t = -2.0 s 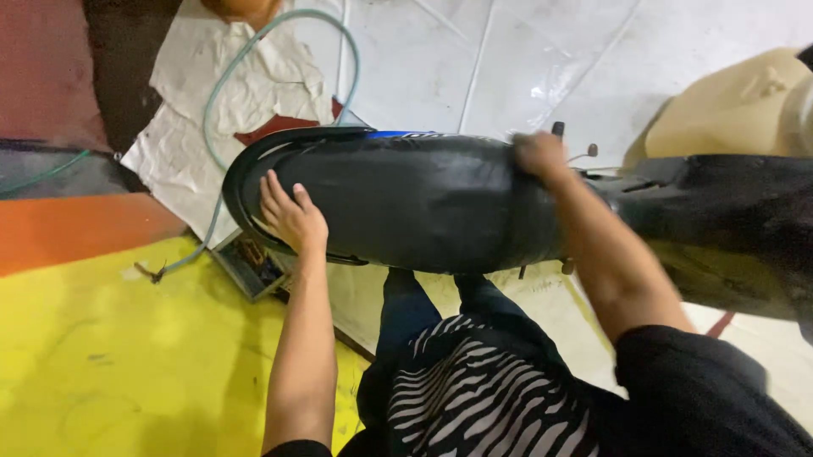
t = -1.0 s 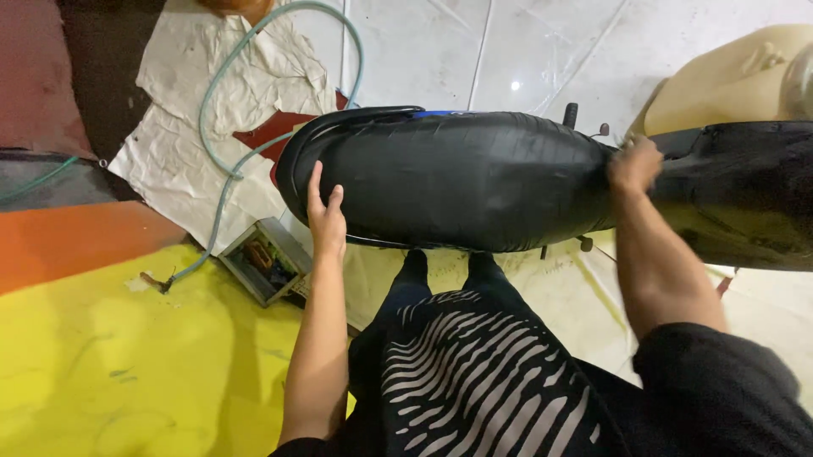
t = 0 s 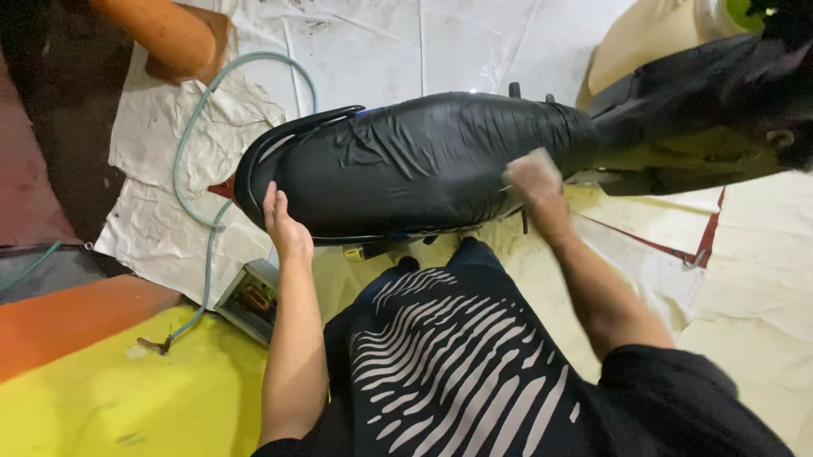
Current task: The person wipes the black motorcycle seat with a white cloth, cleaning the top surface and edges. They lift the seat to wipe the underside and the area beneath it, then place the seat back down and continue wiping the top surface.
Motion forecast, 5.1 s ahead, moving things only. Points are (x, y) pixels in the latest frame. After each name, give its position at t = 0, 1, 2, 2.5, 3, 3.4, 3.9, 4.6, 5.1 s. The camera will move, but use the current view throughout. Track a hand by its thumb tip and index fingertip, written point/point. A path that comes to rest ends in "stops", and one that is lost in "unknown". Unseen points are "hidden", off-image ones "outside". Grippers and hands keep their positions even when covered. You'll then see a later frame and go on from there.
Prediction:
white cloth: (533, 170) (483, 131) (325, 204) (516, 87) (311, 196) (564, 119) (384, 117) (559, 105) (459, 101)
left hand: (281, 193)/(270, 181) (282, 189)/(263, 178) (272, 181)/(273, 167) (308, 174)/(284, 160) (249, 186)/(264, 163) (243, 195)/(256, 174) (276, 195)/(269, 182) (293, 194)/(269, 184) (283, 189)/(261, 180)
right hand: (526, 179)/(508, 164) (481, 125)/(492, 124) (342, 207)/(327, 187) (497, 94)/(497, 89) (326, 192)/(315, 188) (574, 121)/(569, 120) (397, 130)/(389, 106) (559, 107)/(558, 100) (449, 116)/(448, 99)

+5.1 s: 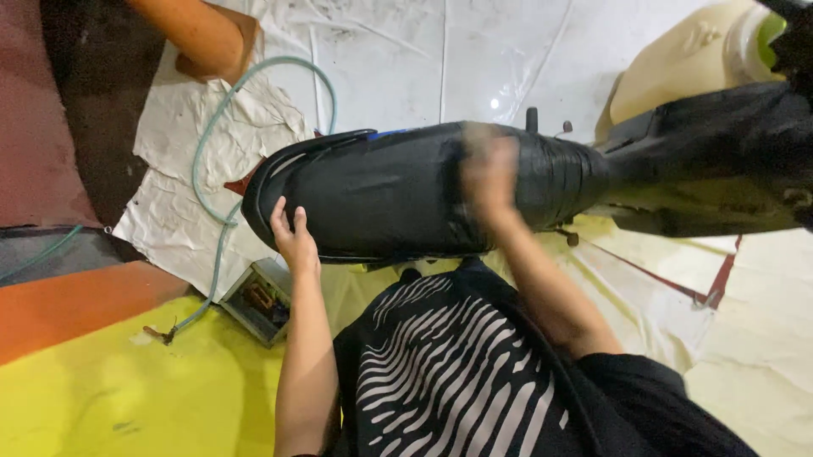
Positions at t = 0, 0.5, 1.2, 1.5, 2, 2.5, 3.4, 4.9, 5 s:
white cloth: (479, 140) (424, 194) (346, 138) (328, 156) (509, 80) (515, 146) (559, 258) (410, 226) (407, 191)
black motorcycle seat: (432, 190) (432, 190) (432, 190) (432, 190) (380, 190) (399, 233) (611, 248) (558, 194) (558, 194)
left hand: (299, 205)/(280, 194) (289, 209)/(274, 196) (284, 185)/(273, 172) (276, 190)/(260, 176) (272, 191)/(268, 189) (263, 235)/(241, 225) (667, 284)/(658, 212) (416, 214)/(416, 201) (402, 172)/(398, 152)
right hand: (468, 153)/(468, 137) (426, 194)/(431, 192) (367, 162)/(361, 151) (345, 163)/(346, 164) (516, 80)/(511, 75) (518, 145)/(513, 146) (558, 257)/(550, 236) (435, 262)/(447, 248) (479, 275)/(488, 265)

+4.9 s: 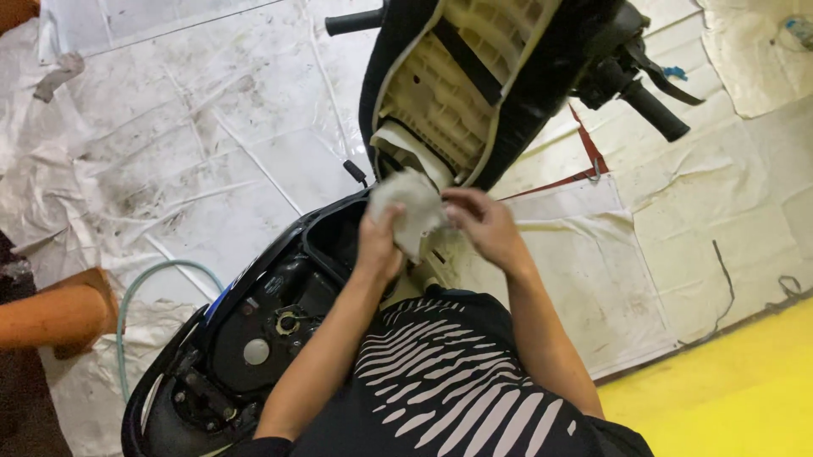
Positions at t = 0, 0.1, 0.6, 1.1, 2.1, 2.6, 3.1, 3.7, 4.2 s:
white cloth: (410, 211) (385, 200) (413, 143) (345, 115) (392, 139) (411, 152) (387, 83) (378, 76) (404, 91)
black motorcycle seat: (470, 76) (470, 76) (492, 49) (496, 35) (495, 60) (493, 45) (501, 33) (516, 18) (533, 9)
left hand: (406, 200)/(397, 195) (369, 190)/(355, 183) (428, 159)/(414, 142) (362, 121)/(350, 115) (385, 126)/(383, 137) (399, 146)/(400, 151) (392, 103)/(385, 85) (385, 100)/(372, 84) (388, 101)/(396, 78)
right hand: (451, 212)/(448, 196) (485, 179)/(482, 168) (504, 101)/(534, 81) (507, 104)/(533, 86) (505, 105)/(537, 86) (509, 102)/(532, 91) (504, 103)/(537, 82) (508, 96)/(542, 70) (513, 108)/(547, 83)

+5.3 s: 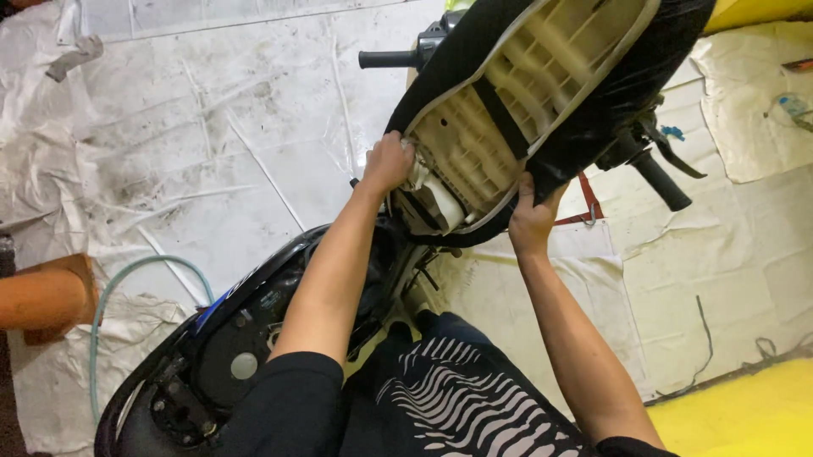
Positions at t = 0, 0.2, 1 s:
white cloth: (409, 165) (407, 169) (431, 188)
black motorcycle seat: (533, 102) (523, 107) (579, 119)
left hand: (408, 150)/(399, 145) (401, 154)/(392, 144) (431, 175)/(418, 163)
right hand: (519, 175)/(546, 159) (516, 180)/(544, 164) (548, 219)/(590, 198)

